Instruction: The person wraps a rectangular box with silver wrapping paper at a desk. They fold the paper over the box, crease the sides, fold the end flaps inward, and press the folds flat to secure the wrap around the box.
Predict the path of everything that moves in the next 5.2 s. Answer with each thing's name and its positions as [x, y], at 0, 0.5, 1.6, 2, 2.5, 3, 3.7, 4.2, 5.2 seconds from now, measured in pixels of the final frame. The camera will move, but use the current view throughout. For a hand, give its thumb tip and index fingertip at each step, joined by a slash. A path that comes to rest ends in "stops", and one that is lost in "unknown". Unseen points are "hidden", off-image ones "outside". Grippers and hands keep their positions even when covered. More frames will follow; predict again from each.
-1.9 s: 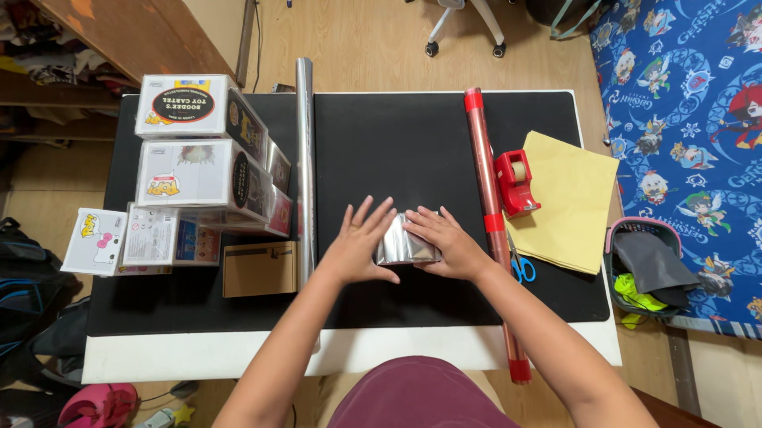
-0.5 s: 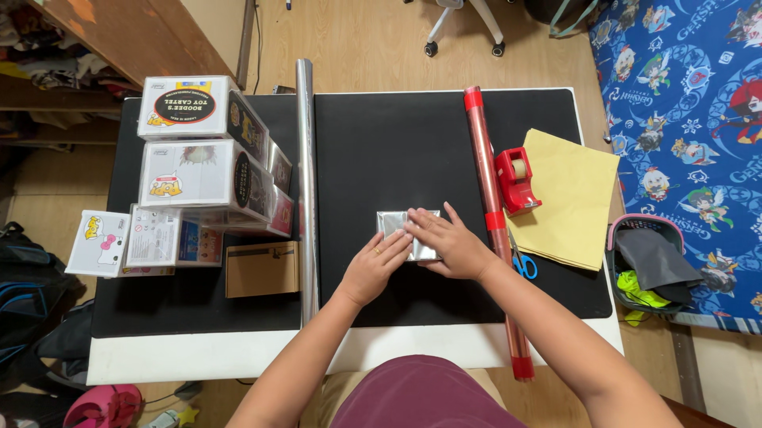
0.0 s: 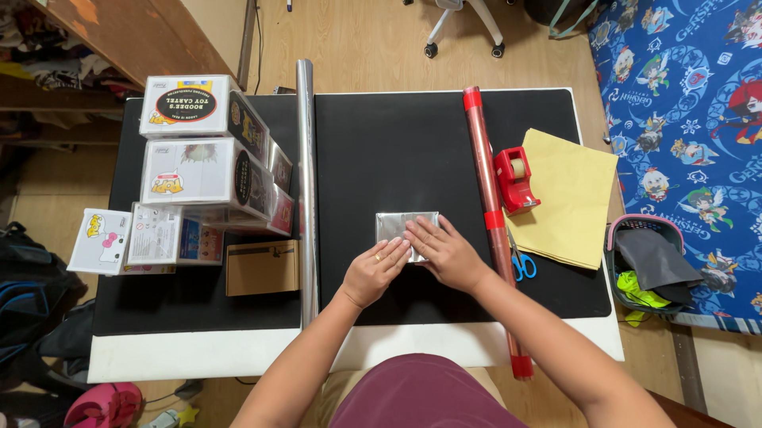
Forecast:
box wrapped in silver paper: [407, 238] [409, 258] [406, 263] [408, 263] [411, 254] [412, 255] [423, 263] stops
left hand: [396, 264]/[409, 250] [405, 306]/[403, 285] [407, 307]/[374, 260] [412, 286]/[385, 250] [409, 280]/[410, 230] [403, 280]/[408, 242] [412, 274]/[414, 262] [424, 274]/[407, 257] [416, 255]/[410, 238]
right hand: [422, 262]/[406, 232] [429, 286]/[411, 267] [417, 318]/[421, 304] [420, 294]/[410, 254] [423, 283]/[412, 238] [421, 282]/[410, 246] [435, 262]/[429, 258] [455, 256]/[460, 246] [447, 254]/[455, 243]

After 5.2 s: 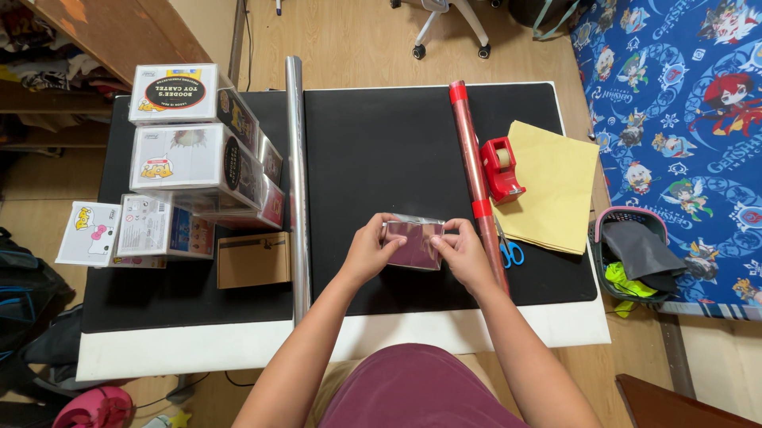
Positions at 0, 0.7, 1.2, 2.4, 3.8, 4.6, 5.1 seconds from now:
box wrapped in silver paper: [412, 244] [412, 243] [402, 187] [402, 202] [415, 251] stops
left hand: [405, 238]/[398, 222] [406, 237]/[393, 217] [395, 226]/[384, 215] [397, 269]/[402, 262] [385, 256]/[379, 221] [404, 281]/[403, 243] [403, 259]/[387, 211]
right hand: [435, 238]/[442, 227] [424, 244]/[430, 223] [421, 219]/[423, 205] [422, 267]/[409, 252] [437, 228]/[431, 218] [428, 274]/[417, 239] [420, 256]/[427, 209]

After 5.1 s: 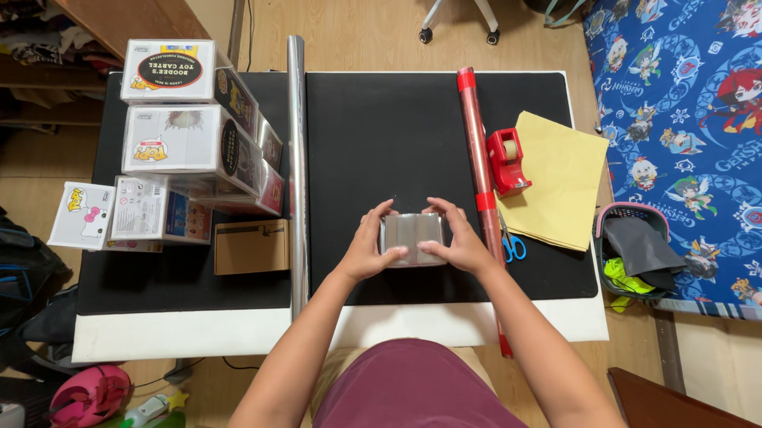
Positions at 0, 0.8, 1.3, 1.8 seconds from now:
left hand: [405, 251]/[390, 202] [405, 246]/[397, 217] [407, 244]/[400, 216] [402, 235]/[401, 222]
right hand: [422, 249]/[431, 201] [422, 239]/[432, 214] [429, 229]/[439, 213] [436, 236]/[422, 227]

